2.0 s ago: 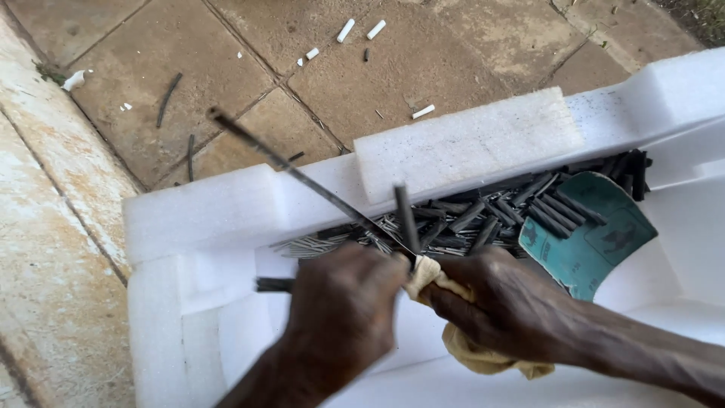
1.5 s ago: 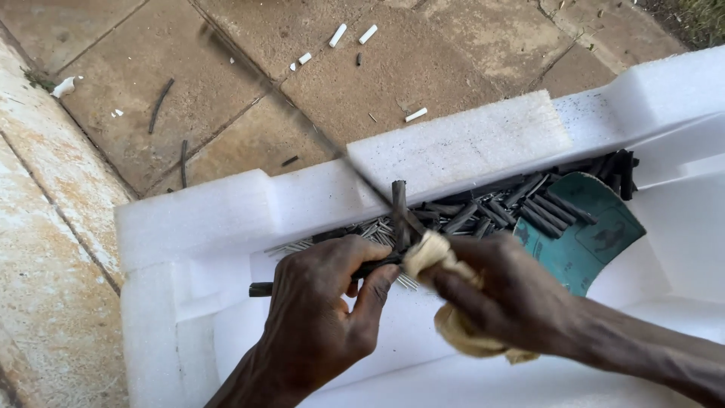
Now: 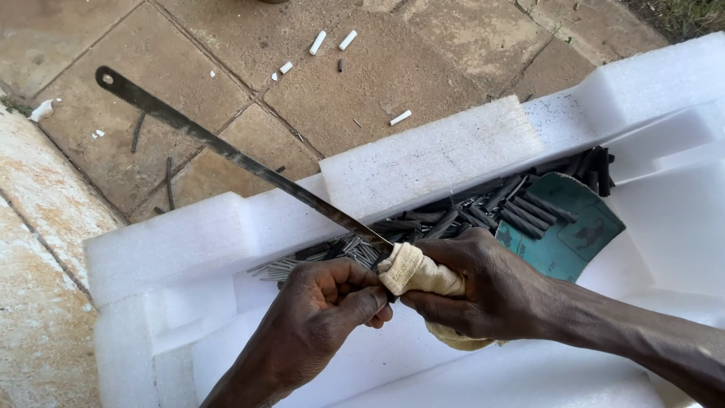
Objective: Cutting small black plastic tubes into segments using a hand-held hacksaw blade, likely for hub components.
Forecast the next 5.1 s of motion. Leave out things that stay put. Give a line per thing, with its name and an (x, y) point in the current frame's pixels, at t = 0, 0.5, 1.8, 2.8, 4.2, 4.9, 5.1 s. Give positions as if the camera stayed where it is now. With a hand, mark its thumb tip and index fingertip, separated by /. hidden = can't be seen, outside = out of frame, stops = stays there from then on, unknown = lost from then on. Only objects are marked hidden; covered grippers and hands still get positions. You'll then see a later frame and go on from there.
hacksaw blade with cloth-wrapped handle: (297, 190) (270, 210) (327, 165) (437, 77) (375, 109) (402, 116) (458, 154)
long black plastic tube: hidden (369, 331) (374, 338) (384, 147) (379, 137) (375, 139) (387, 147)
left hand: (387, 292)/(393, 300) (394, 302)/(407, 325) (383, 240)/(428, 248) (389, 157)/(376, 156) (379, 146)/(362, 139) (368, 151)/(358, 145) (378, 164)/(373, 157)
right hand: (399, 299)/(402, 290) (408, 292)/(404, 292) (384, 306)/(418, 304) (469, 151)/(517, 197) (454, 168)/(487, 182) (476, 173)/(502, 181) (478, 184)/(506, 191)

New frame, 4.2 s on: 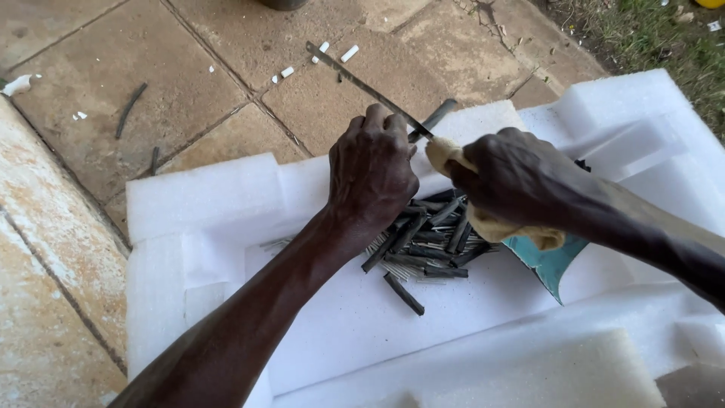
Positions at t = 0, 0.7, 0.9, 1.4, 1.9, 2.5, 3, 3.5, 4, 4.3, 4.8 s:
hacksaw blade with cloth-wrapped handle: (402, 114) (414, 127) (463, 166) (453, 160) (425, 130) (408, 113) (401, 115) (454, 157) (469, 160) (418, 124) (443, 138)
long black plastic tube: (410, 138) (406, 140) (420, 147) (431, 151) (427, 148) (431, 152) (432, 147) (440, 147) (450, 155) (438, 152) (454, 153)
left hand: (410, 146)/(395, 139) (398, 150)/(389, 144) (409, 162)/(406, 155) (421, 153)/(417, 153) (416, 159)/(409, 153) (427, 160)/(413, 154) (416, 159)/(418, 161) (443, 162)/(431, 158) (446, 160)/(428, 156) (418, 161)/(424, 164) (430, 163)/(439, 166)
right hand: (472, 173)/(499, 188) (479, 185)/(502, 194) (480, 195)/(505, 203) (453, 213)/(494, 225) (460, 227)/(505, 237) (445, 202)/(481, 223) (475, 188)/(469, 183) (475, 217)/(541, 258) (508, 240)/(551, 279) (442, 176)/(495, 189) (482, 194)/(531, 251)

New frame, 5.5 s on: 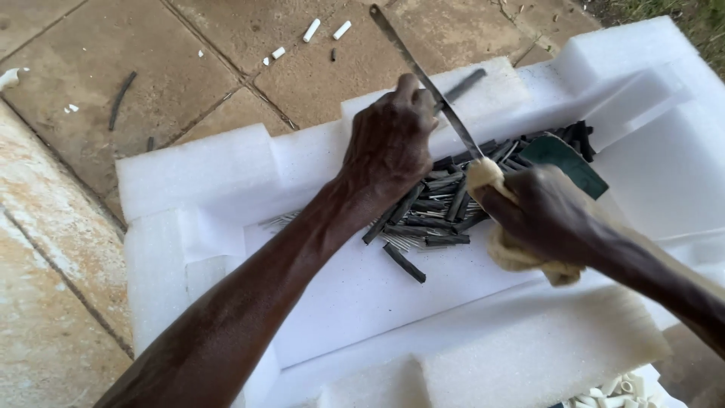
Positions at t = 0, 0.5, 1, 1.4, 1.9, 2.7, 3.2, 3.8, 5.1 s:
hacksaw blade with cloth-wrapped handle: (447, 111) (443, 109) (414, 76) (325, 102) (318, 136) (304, 132) (321, 128) stops
long black plastic tube: (436, 108) (452, 123) (427, 111) (355, 137) (382, 158) (406, 170) (358, 138) (371, 148) (393, 182)
left hand: (432, 118)/(424, 112) (438, 114)/(425, 119) (428, 125)/(411, 132) (360, 152)/(369, 146) (395, 176)/(398, 172) (404, 187)/(407, 190) (356, 151)/(369, 154) (369, 158)/(380, 170) (397, 191)/(404, 197)
right hand: (477, 210)/(518, 232) (474, 182)/(525, 211) (456, 148)/(506, 193) (443, 172)/(416, 176) (423, 187)/(430, 182) (429, 198)/(434, 199) (440, 209)/(433, 205) (434, 210)/(443, 207) (427, 219)/(436, 222)

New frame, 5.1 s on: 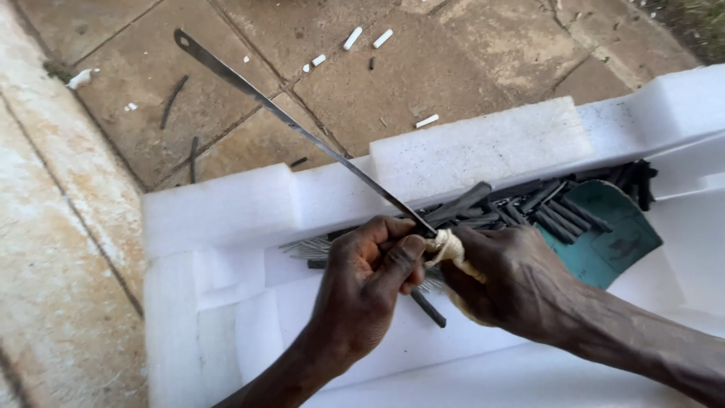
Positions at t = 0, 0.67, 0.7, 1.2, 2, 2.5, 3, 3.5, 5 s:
hacksaw blade with cloth-wrapped handle: (346, 163) (356, 180) (356, 180) (352, 176) (336, 180) (326, 172) (332, 174) (359, 155) (345, 217)
long black plastic tube: (416, 227) (372, 190) (373, 191) (386, 202) (422, 232) (412, 236) (421, 228) (419, 231) (436, 251)
left hand: (418, 239)/(426, 242) (370, 203)/(392, 202) (371, 202)/(398, 199) (385, 211)/(387, 251) (418, 244)/(424, 275) (406, 242)/(425, 259) (405, 230)/(406, 268) (413, 239)/(420, 271) (435, 266)/(445, 267)
right hand: (451, 262)/(460, 267) (463, 256)/(481, 266) (463, 255)/(480, 265) (459, 263)/(466, 265) (449, 260)/(454, 262) (434, 263)/(441, 268) (454, 261)/(462, 267) (448, 269)/(447, 286) (460, 277)/(464, 279)

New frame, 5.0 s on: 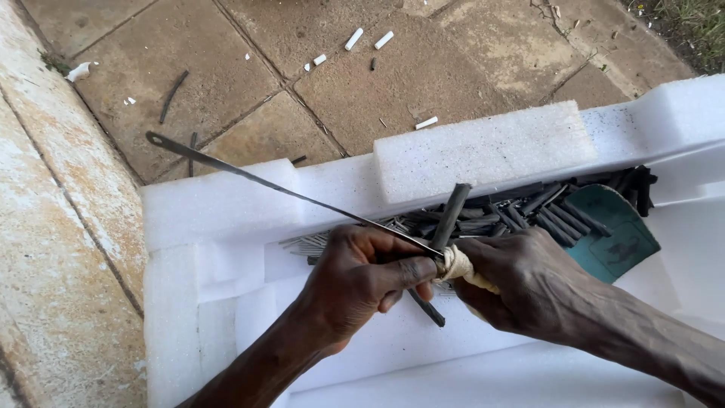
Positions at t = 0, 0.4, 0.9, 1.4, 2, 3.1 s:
hacksaw blade with cloth-wrapped handle: (346, 214) (347, 217) (359, 203) (483, 129) (343, 191) (379, 158)
long black plastic tube: (436, 249) (435, 252) (434, 255) (438, 252) (424, 258) (448, 267)
left hand: (435, 265)/(445, 266) (433, 269)/(444, 271) (440, 272)/(443, 279) (438, 268)/(452, 271) (454, 274)/(474, 254) (446, 245)/(433, 275)
right hand: (459, 276)/(463, 278) (456, 281)/(456, 283) (440, 290)/(455, 302) (497, 224)/(473, 221) (459, 268)/(452, 240) (488, 283)/(495, 271)

